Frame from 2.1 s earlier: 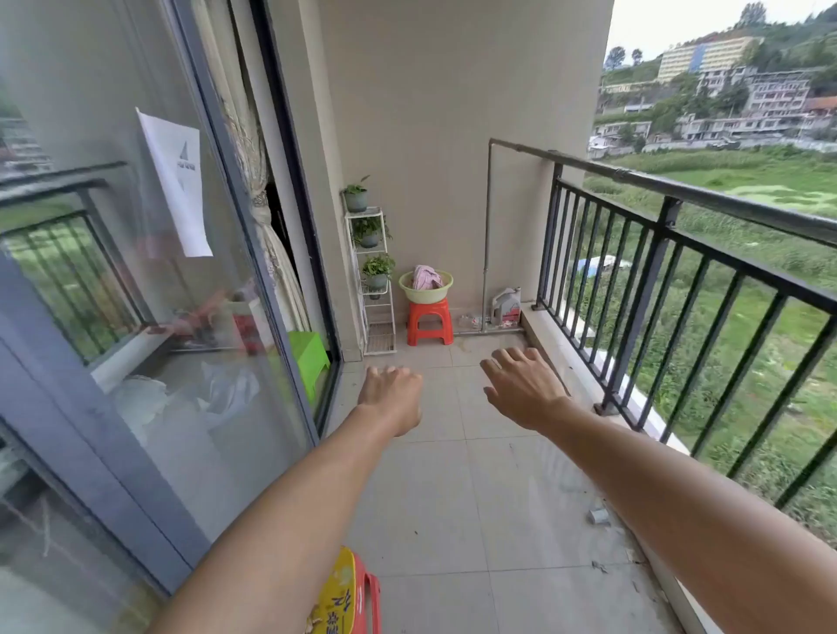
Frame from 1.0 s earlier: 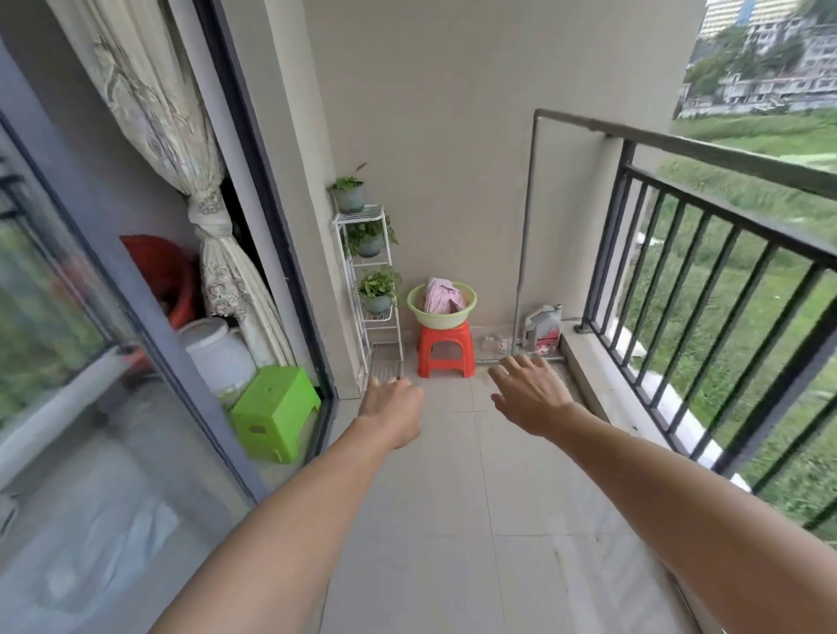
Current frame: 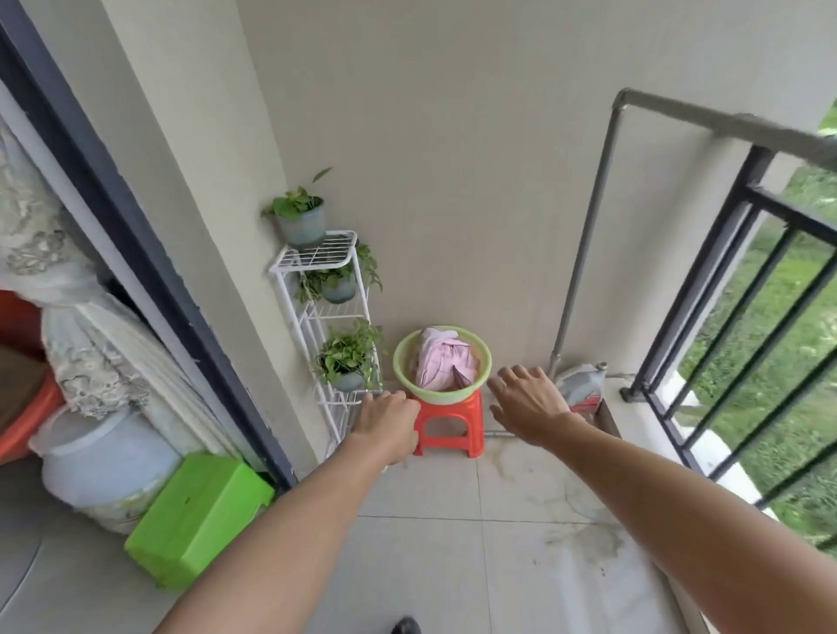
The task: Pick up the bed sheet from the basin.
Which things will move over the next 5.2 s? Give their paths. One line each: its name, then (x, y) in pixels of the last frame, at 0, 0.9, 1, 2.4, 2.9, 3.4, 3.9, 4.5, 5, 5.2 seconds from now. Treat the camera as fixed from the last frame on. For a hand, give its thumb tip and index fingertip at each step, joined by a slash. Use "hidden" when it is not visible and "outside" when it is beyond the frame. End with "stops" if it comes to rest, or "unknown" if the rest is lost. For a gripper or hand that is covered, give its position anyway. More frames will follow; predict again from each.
pink patterned bed sheet: (443, 359) (443, 359) (443, 359) (442, 304) (434, 267) (451, 256) (438, 232) (423, 223) (433, 218) (442, 204)
left hand: (411, 425)/(409, 415) (414, 314)/(412, 316) (415, 313)/(413, 316) (419, 295)/(424, 291) (420, 262)/(418, 259) (433, 218)/(430, 224) (434, 213)/(425, 214) (416, 170)/(417, 169) (414, 230)/(405, 229) (422, 225)/(415, 231)
right hand: (499, 414)/(499, 387) (461, 310)/(463, 306) (457, 308)/(458, 304) (460, 282)/(459, 282) (452, 225)/(450, 226) (492, 219)/(492, 207) (461, 171)/(456, 172) (441, 213)/(445, 197) (435, 162)/(429, 165) (447, 141)/(442, 141)

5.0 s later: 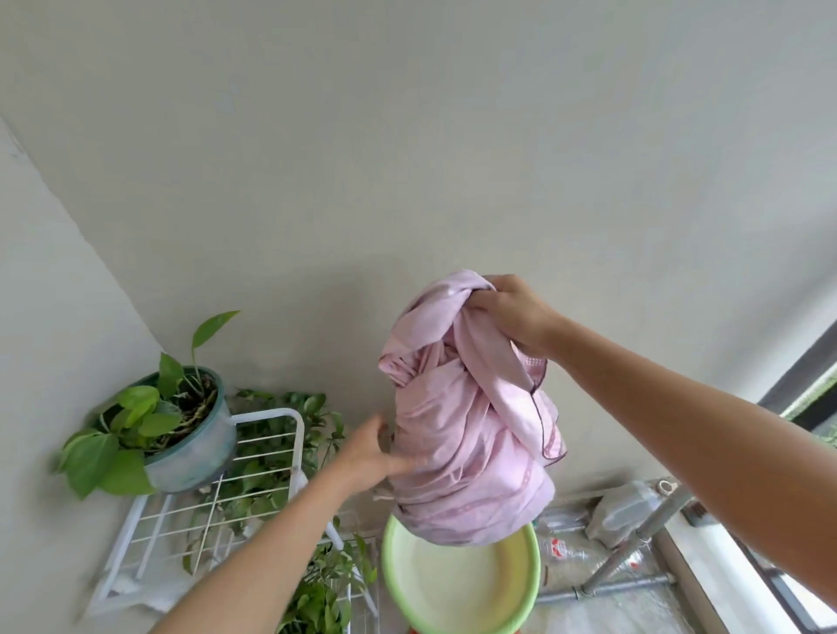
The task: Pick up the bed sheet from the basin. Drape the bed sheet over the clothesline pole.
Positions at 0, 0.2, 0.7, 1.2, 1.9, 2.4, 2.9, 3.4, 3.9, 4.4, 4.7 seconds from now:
pink patterned bed sheet: (471, 418) (491, 393) (481, 459) (519, 436) (550, 387) (774, 244) outside outside outside outside outside
left hand: (437, 462)/(403, 418) (446, 428)/(432, 442) (386, 371)/(385, 378) (408, 450)/(392, 406) (522, 279)/(480, 281) outside outside outside outside outside outside
right hand: (468, 305)/(453, 308) (498, 263)/(487, 267) (633, 336)/(627, 339) (539, 286)/(513, 274) (810, 161)/(816, 149) unknown

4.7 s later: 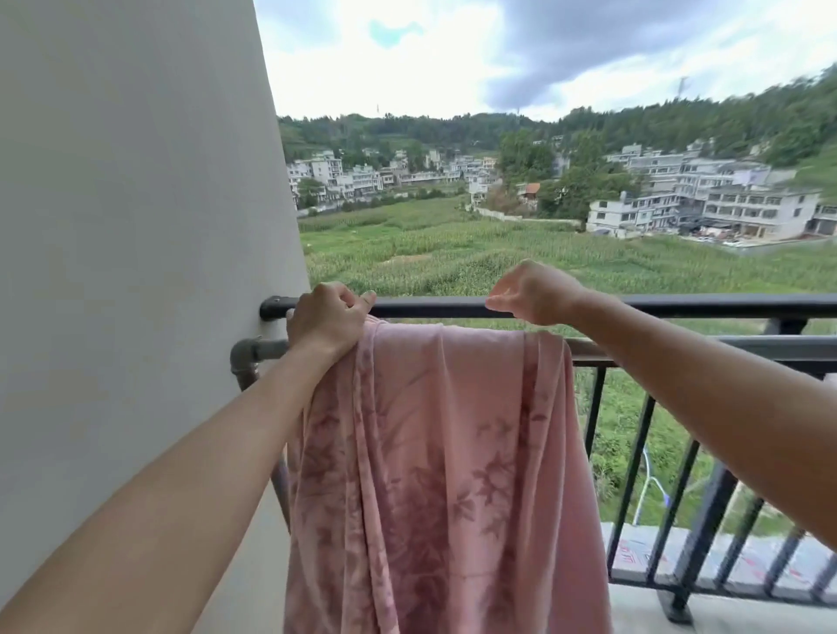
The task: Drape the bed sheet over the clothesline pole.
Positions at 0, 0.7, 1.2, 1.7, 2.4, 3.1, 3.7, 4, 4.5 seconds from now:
pink patterned bed sheet: (451, 464) (441, 543) (458, 478) (503, 518) (495, 511) (581, 481) (595, 423) (653, 439) (654, 449)
left hand: (373, 293)/(358, 308) (356, 351)/(359, 375) (318, 290)/(301, 300) (322, 398)/(323, 429) (284, 441)/(316, 420) (497, 335)/(493, 340) (544, 198)/(545, 198) (552, 259)/(537, 269) (507, 321)/(482, 347)
right hand: (489, 303)/(495, 310) (537, 352)/(537, 343) (596, 252)/(586, 258) (421, 350)/(427, 320) (408, 323)/(412, 339) (694, 260)/(701, 269) (755, 221)/(758, 236) (769, 267)/(768, 272) (654, 234)/(661, 240)

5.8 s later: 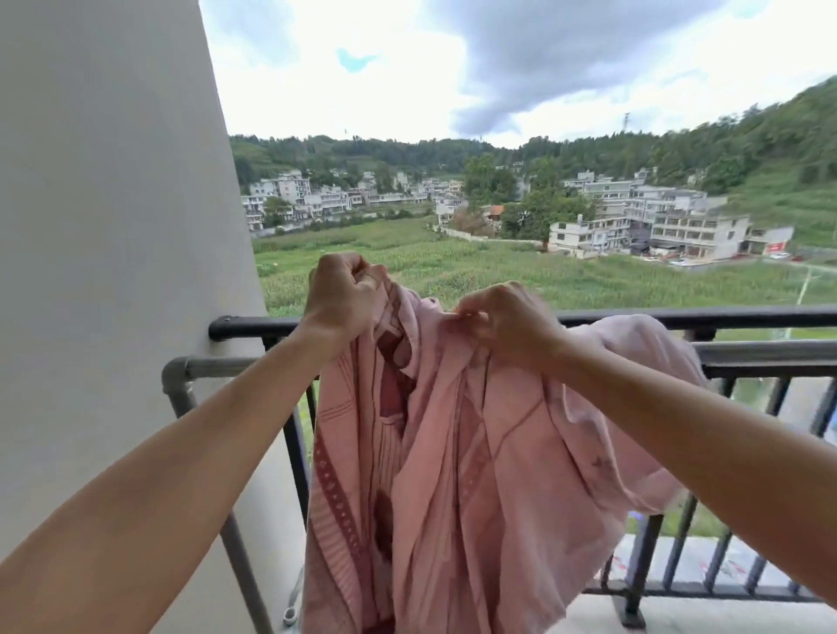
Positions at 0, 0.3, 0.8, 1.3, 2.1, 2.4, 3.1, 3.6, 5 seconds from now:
pink patterned bed sheet: (484, 457) (447, 445) (496, 470) (478, 518) (440, 518) (454, 519) (465, 487) (485, 498) (423, 537)
left hand: (374, 262)/(376, 281) (235, 308)/(234, 327) (256, 314)/(255, 334) (326, 527)/(329, 510) (209, 350)/(203, 349) (286, 453)/(296, 477) (164, 278)/(174, 294) (282, 349)/(268, 401) (112, 492)/(133, 485)
right hand: (453, 324)/(447, 317) (530, 278)/(554, 308) (558, 303)/(553, 273) (381, 327)/(383, 333) (368, 313)/(378, 289) (340, 369)/(331, 350) (403, 307)/(409, 305) (396, 319)/(404, 320) (282, 439)/(290, 429)

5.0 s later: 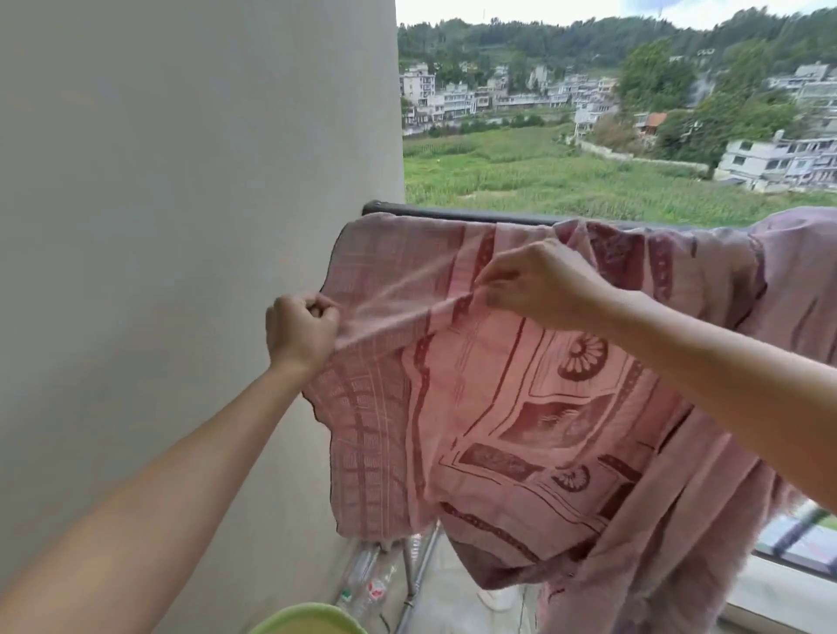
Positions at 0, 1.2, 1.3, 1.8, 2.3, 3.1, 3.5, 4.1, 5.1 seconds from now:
pink patterned bed sheet: (588, 405) (797, 423) (808, 431) (789, 435) (675, 422) (616, 409) (614, 418) (637, 429) (647, 429)
left hand: (328, 313)/(341, 311) (597, 261)/(573, 232) (591, 267)/(572, 231) (604, 280)/(589, 227) (395, 277)/(350, 277) (368, 190)/(370, 179) (401, 210)/(383, 200) (399, 377)/(401, 376) (362, 196)/(353, 204)
right hand: (475, 291)/(476, 286) outside outside outside (531, 240)/(534, 211) (517, 219)/(523, 219) (501, 216)/(513, 195) (518, 243)/(520, 227) (580, 206)/(580, 212)

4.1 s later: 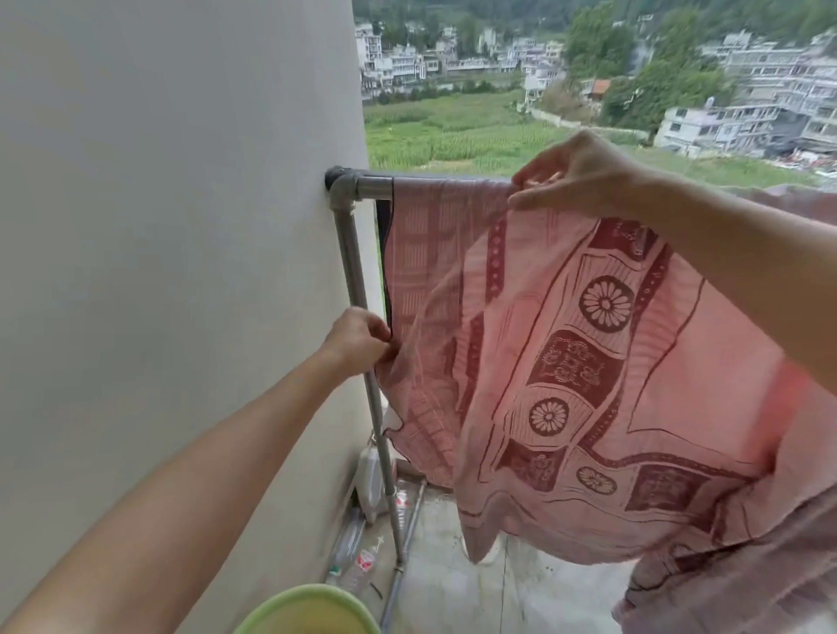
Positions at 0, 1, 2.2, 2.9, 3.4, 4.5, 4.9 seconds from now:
pink patterned bed sheet: (641, 386) (650, 385) (741, 386) (813, 406) (805, 401) outside outside
left hand: (388, 353)/(391, 351) (335, 154)/(326, 162) (626, 210)/(598, 188) (828, 237)/outside (792, 241)/(813, 170) outside outside
right hand: (515, 200)/(514, 184) (578, 158)/(575, 165) outside outside outside outside outside

